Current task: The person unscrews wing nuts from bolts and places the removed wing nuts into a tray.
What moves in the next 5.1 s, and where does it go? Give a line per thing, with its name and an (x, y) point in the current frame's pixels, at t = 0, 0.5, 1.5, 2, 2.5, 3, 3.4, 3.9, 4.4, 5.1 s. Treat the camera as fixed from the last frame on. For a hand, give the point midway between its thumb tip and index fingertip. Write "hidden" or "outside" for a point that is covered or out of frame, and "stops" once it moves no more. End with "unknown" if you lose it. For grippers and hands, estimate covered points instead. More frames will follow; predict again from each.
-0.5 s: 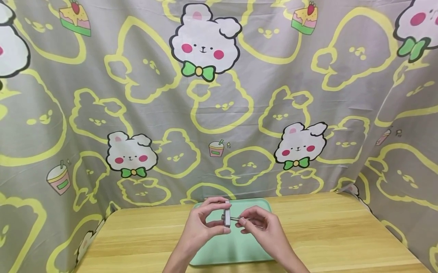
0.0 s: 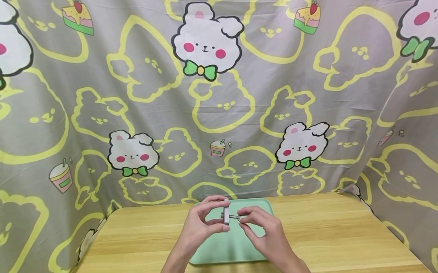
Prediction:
right hand: (240, 228) (240, 224) (241, 222) (240, 228) (243, 215) (243, 219) (242, 220) (242, 221) (240, 228) (243, 216)

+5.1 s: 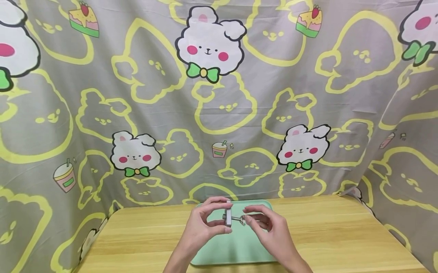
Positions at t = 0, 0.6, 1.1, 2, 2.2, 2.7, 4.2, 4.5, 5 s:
gray metal block with bolt: (229, 218) (231, 219) (230, 218) (228, 220) (226, 229) (226, 254) outside stops
small metal wing nut: (243, 220) (244, 222) (244, 221) (250, 221) (250, 223) (244, 224) (232, 224) stops
left hand: (233, 219) (236, 220) (235, 219) (231, 222) (229, 229) (230, 256) outside stops
right hand: (245, 217) (243, 220) (244, 220) (248, 223) (248, 224) (242, 225) (242, 230) (248, 233) (256, 238)

